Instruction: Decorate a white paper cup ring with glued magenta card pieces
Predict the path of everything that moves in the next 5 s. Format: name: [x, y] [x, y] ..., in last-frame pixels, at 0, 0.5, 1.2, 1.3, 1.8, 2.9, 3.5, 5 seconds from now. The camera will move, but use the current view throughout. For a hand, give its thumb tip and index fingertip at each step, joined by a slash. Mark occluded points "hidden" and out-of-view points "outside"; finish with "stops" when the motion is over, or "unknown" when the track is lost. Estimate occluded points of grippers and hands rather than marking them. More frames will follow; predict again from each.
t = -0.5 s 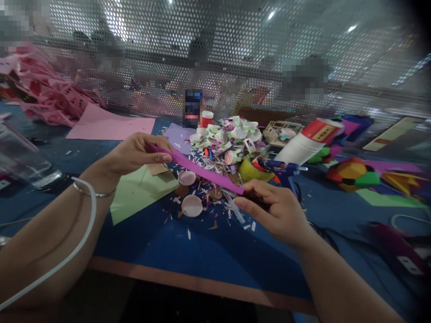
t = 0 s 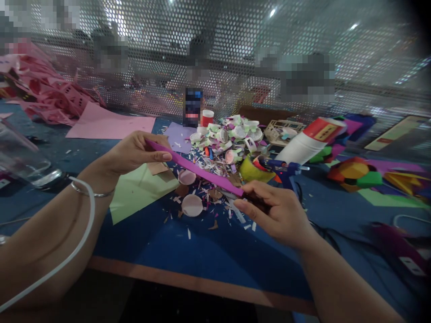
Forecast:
magenta card sheet: [195, 169] [196, 168] [198, 169] [199, 169] [199, 169] [201, 170] [200, 172] [207, 181]
left hand: [171, 157]/[171, 158] [174, 157]/[173, 159] [176, 160]/[176, 160] [176, 160]/[177, 160] [176, 159]/[177, 159] [180, 160]/[179, 160] [183, 161]/[178, 162] [201, 173]/[194, 176]

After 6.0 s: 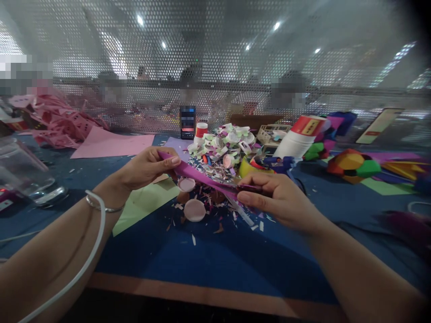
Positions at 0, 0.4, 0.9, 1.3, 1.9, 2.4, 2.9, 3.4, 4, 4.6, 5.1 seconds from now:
magenta card sheet: [197, 175] [206, 176] [211, 177] [214, 179] [217, 187] [221, 189] [228, 191] [234, 190] [208, 126] [196, 124] [199, 125]
small scissors with dark red handles: [245, 188] [244, 189] [248, 183] [250, 186] [249, 196] [243, 196] [250, 187] [261, 180] [287, 157] [269, 163] [262, 164]
left hand: [183, 161]/[178, 171] [192, 163]/[189, 171] [185, 155]/[183, 163] [182, 155]/[183, 163] [182, 158]/[180, 171] [191, 164]/[192, 172] [199, 164]/[192, 173] [201, 173]/[196, 173] [175, 137]/[173, 133] [213, 187]/[223, 175] [200, 175]/[221, 171]
right hand: [234, 194]/[240, 199] [234, 194]/[239, 199] [241, 187]/[241, 190] [245, 192]/[246, 196] [249, 205]/[248, 202] [240, 201]/[234, 201] [246, 193]/[241, 201] [259, 183]/[246, 181] [284, 148]/[280, 158] [257, 171]/[264, 171] [251, 170]/[262, 175]

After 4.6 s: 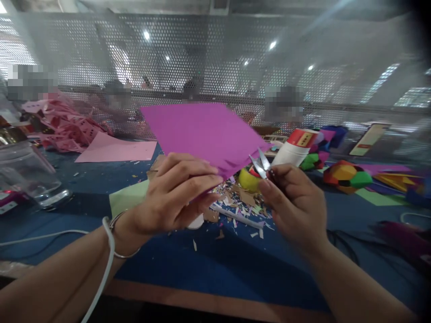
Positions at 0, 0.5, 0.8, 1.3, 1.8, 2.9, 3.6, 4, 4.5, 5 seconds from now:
magenta card sheet: [202, 136] [204, 136] [214, 164] [186, 182] [193, 211] [193, 223] [194, 229] [196, 232] [198, 233] [203, 241]
small scissors with dark red handles: [267, 172] [260, 173] [260, 174] [242, 187] [245, 184] [237, 199] [230, 201] [228, 200] stops
left hand: [216, 193]/[226, 182] [204, 181]/[223, 178] [183, 158]/[189, 149] [170, 146]/[175, 138] [185, 159]/[183, 157] [183, 183]/[188, 182] [190, 185]/[193, 187] [191, 186]/[194, 187] [192, 186]/[194, 187] [195, 189]/[193, 186]
right hand: [256, 179]/[263, 179] [250, 178]/[260, 183] [250, 180]/[255, 180] [235, 192]/[237, 193] [241, 187]/[241, 194] [234, 201]/[240, 213] [225, 204]/[234, 215] [223, 204]/[233, 214] [223, 202]/[234, 215] [222, 201]/[231, 213]

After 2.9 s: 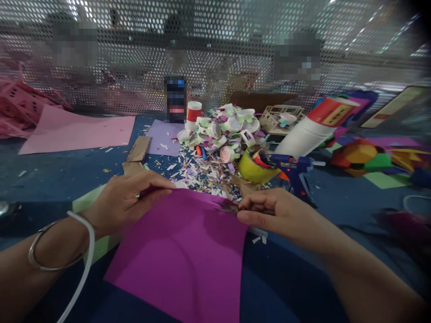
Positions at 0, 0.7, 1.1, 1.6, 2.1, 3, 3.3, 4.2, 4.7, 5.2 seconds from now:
magenta card sheet: [182, 253] [184, 260] [186, 263] [189, 264] [196, 267] [199, 260] [197, 261] [190, 264] [193, 267] [193, 266]
small scissors with dark red handles: [240, 209] [231, 212] [229, 209] [227, 208] [226, 208] [225, 210] [223, 210] [222, 212] [220, 210] [220, 209]
left hand: [166, 190]/[173, 189] [176, 193]/[181, 193] [178, 193]/[182, 192] [180, 193]/[182, 193] [184, 196]/[181, 187] [196, 220]/[192, 215] [194, 216]/[190, 215] [189, 219]/[189, 212] [192, 218]/[189, 214] [191, 217]/[189, 210]
right hand: [236, 215]/[242, 225] [224, 218]/[236, 227] [222, 218]/[234, 226] [222, 215]/[235, 225] [220, 212]/[231, 221] [219, 217]/[231, 224] [216, 216]/[230, 223] [216, 220]/[235, 227] [214, 217]/[232, 226] [214, 214]/[232, 224]

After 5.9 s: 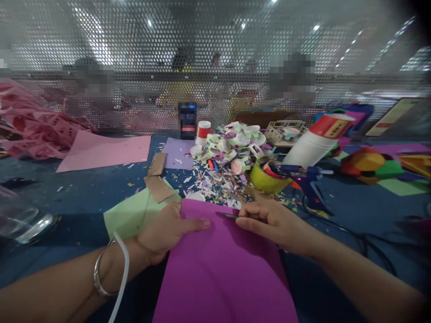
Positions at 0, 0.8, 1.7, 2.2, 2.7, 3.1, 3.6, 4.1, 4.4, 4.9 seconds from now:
magenta card sheet: [222, 266] [223, 280] [226, 280] [225, 265] [234, 284] [233, 285] [215, 278] [124, 205] [130, 212] [130, 212]
small scissors with dark red handles: [239, 216] [234, 217] [224, 216] [227, 210] [223, 215] [222, 215] [234, 206] [252, 193] [249, 207] [243, 214]
narrow magenta card strip: hidden hidden hidden hidden hidden hidden hidden [259, 228] [259, 228] [248, 217]
left hand: [217, 223]/[214, 218] [219, 221]/[214, 222] [218, 221]/[216, 218] [214, 213]/[210, 217] [228, 225]/[224, 228] [222, 225]/[220, 231] [208, 207]/[202, 215] [122, 164]/[117, 168] [176, 171]/[175, 166] [225, 204]/[225, 203]
right hand: [234, 222]/[250, 231] [231, 225]/[245, 233] [218, 221]/[233, 231] [224, 216]/[236, 225] [220, 223]/[233, 231] [219, 224]/[234, 231] [230, 209]/[240, 216] [245, 200]/[257, 208] [242, 217]/[251, 214] [243, 224]/[251, 220]

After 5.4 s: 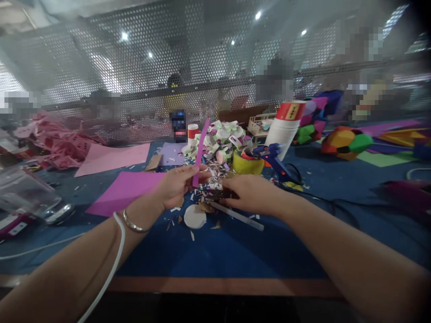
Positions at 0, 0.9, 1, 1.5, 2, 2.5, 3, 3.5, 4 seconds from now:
small scissors with dark red handles: [220, 194] [225, 195] [226, 195] [230, 196] stops
narrow magenta card strip: [201, 154] [183, 165] [184, 167] [211, 176] stops
left hand: [201, 165]/[207, 167] [195, 162]/[201, 162] [194, 162]/[199, 162] [211, 188]/[216, 192] [222, 193]/[221, 186] [221, 194]/[214, 193] [219, 193]/[212, 194] [216, 192]/[209, 195] [210, 191]/[205, 195]
right hand: [222, 199]/[227, 193] [203, 200]/[201, 201] [204, 196]/[202, 196] [216, 168]/[221, 168] [216, 169]/[228, 163] [219, 166]/[224, 161] [218, 167]/[223, 162] [221, 164]/[227, 163] [221, 164]/[231, 164]

